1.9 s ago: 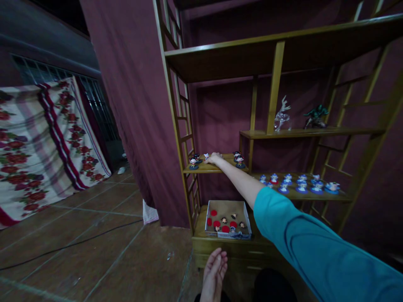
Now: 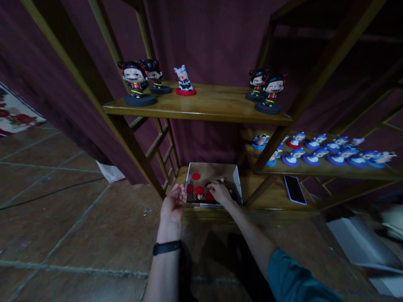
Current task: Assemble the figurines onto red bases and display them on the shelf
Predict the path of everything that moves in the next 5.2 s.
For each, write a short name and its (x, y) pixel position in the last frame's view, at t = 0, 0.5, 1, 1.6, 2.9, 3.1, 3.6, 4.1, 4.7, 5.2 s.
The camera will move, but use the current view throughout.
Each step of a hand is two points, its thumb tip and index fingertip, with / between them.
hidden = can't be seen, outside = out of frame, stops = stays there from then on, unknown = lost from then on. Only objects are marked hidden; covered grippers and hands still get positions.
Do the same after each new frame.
white-haired figurine in black and white dress: (219, 198) (219, 198) hidden hidden (227, 178) (223, 179) (215, 185) (213, 187) (214, 187) (216, 184)
round red base: (219, 191) (219, 191) hidden hidden (195, 189) (199, 189) (203, 186) (205, 185) (206, 185) (210, 183)
left hand: (180, 190)/(178, 186) (178, 191)/(175, 186) (181, 190)/(179, 185) (183, 190)/(180, 185) (196, 192)/(194, 187) (199, 191)/(197, 188) (201, 189)/(200, 187) (205, 189)/(204, 187) (208, 188)/(206, 186) (211, 191)/(210, 187)
right hand: (212, 189)/(209, 188) (218, 183)/(215, 184) (218, 199)/(217, 190) (212, 196)/(210, 190) (227, 176)/(227, 170) (222, 181)/(220, 175) (214, 188)/(212, 183) (212, 189)/(208, 185) (213, 188)/(210, 185) (214, 188)/(212, 183)

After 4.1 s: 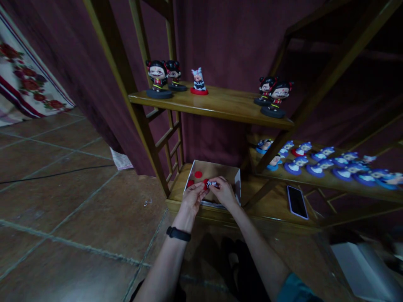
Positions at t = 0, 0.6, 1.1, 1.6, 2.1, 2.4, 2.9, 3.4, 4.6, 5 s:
round red base: (206, 184) (207, 183) (211, 182) (214, 181) (215, 182) (213, 181) (208, 182) (210, 186) (205, 189) (204, 190)
left hand: (205, 185)/(204, 183) (208, 185)/(206, 183) (211, 188)/(210, 184) (212, 196)/(215, 185) (213, 197)/(216, 185) (209, 194)/(214, 185) (210, 186)/(208, 182) (209, 188)/(208, 185) (204, 187)/(203, 185) (203, 187)/(204, 185)

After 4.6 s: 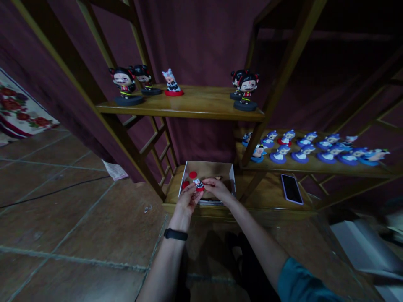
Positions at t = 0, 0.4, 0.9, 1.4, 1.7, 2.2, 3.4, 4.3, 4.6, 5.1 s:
white-haired figurine in black and white dress: (198, 183) (197, 183) (199, 181) (199, 181) (198, 180) (196, 195) (218, 263) (212, 253) stops
round red base: (200, 189) (199, 190) (201, 187) (200, 186) (200, 185) (198, 201) (222, 274) (214, 262) stops
left hand: (197, 187)/(195, 185) (196, 187)/(197, 185) (198, 187)/(199, 185) (196, 184)/(200, 187) (198, 186)/(198, 186) (196, 199)/(194, 196) (216, 266)/(213, 263) (216, 273)/(209, 256) (214, 268)/(210, 256) (216, 275)/(212, 260)
right hand: (204, 186)/(202, 183) (202, 188)/(200, 183) (202, 185)/(202, 183) (202, 183)/(203, 187) (203, 184)/(202, 184) (201, 202)/(199, 194) (233, 276)/(223, 251) (225, 273)/(217, 250) (225, 272)/(217, 253) (226, 265)/(218, 250)

